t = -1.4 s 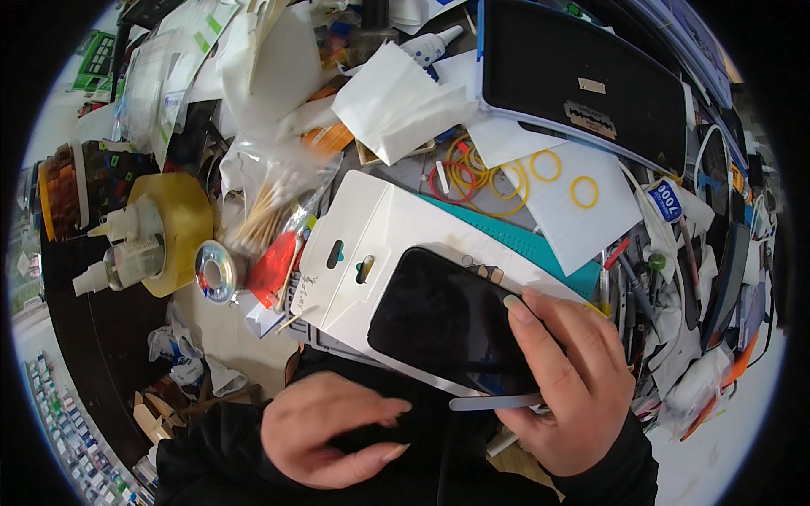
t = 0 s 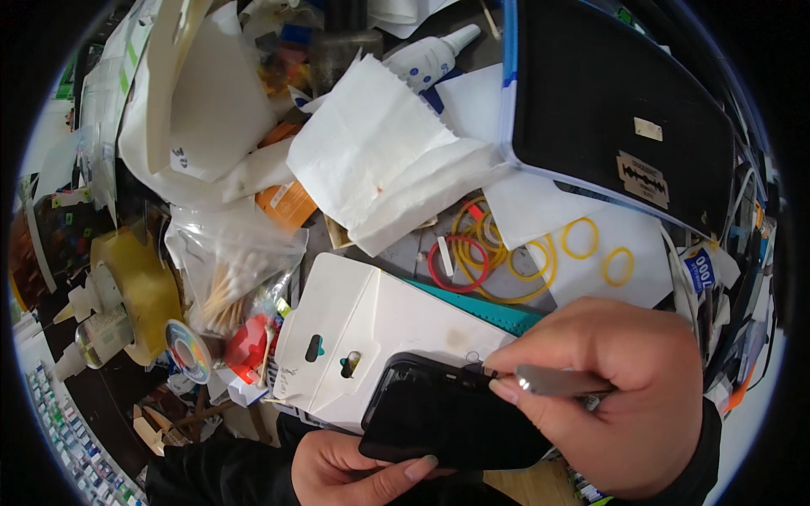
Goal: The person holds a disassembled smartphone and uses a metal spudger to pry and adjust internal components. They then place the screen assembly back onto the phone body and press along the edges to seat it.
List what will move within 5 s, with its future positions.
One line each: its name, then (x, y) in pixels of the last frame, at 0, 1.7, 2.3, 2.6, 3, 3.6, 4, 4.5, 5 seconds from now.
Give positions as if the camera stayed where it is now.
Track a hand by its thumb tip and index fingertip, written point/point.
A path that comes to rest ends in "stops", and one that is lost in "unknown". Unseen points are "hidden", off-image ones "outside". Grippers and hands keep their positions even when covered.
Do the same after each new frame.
black smartphone with loose screen: (453, 417) (442, 416) (444, 419) (443, 419) (443, 419) (441, 421) (434, 398) (435, 422) (458, 417)
metal tweezers-style spudger: (564, 381) (518, 341) (510, 339) (502, 333) (495, 328) (489, 331) (482, 336) (502, 353) hidden
left hand: (421, 472)/(443, 471) (417, 473)/(444, 478) (412, 473)/(431, 473) (412, 475)/(432, 477) (412, 474)/(434, 474) (406, 476)/(424, 477) unknown
right hand: (518, 381)/(519, 356) (484, 367)/(492, 344) (487, 371)/(495, 352) (485, 372)/(487, 352) (482, 369)/(484, 349) (483, 366)/(479, 348) (481, 365)/(473, 345) (486, 365)/(476, 349) (525, 430)/(528, 377)

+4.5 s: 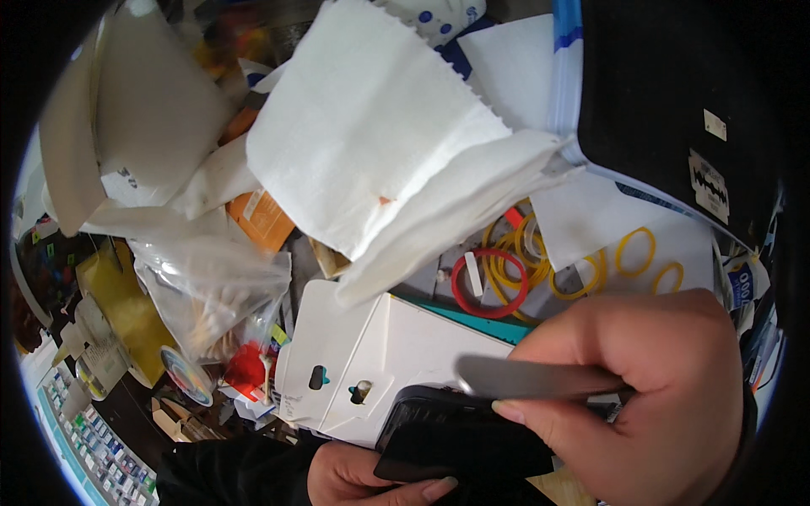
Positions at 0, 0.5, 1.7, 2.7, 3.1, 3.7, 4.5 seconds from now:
black smartphone with loose screen: (463, 439) (488, 433) (491, 442) (496, 424) (500, 420) (499, 437) (488, 446)
metal tweezers-style spudger: (544, 379) hidden (602, 480) (626, 477) (633, 475) (653, 468) (575, 483)
left hand: (431, 485)/(451, 487) (438, 476)/(460, 468) outside/(483, 420) (455, 464)/(470, 444) (451, 464)/(473, 451) (424, 404)/(541, 390) (452, 384)/(500, 377)
right hand: (524, 391)/(516, 378) (559, 456)/(572, 412) (513, 489)/(610, 403) (559, 503)/(594, 425) (587, 480)/(598, 436) (624, 451)/(630, 423) (537, 477)/(595, 457)

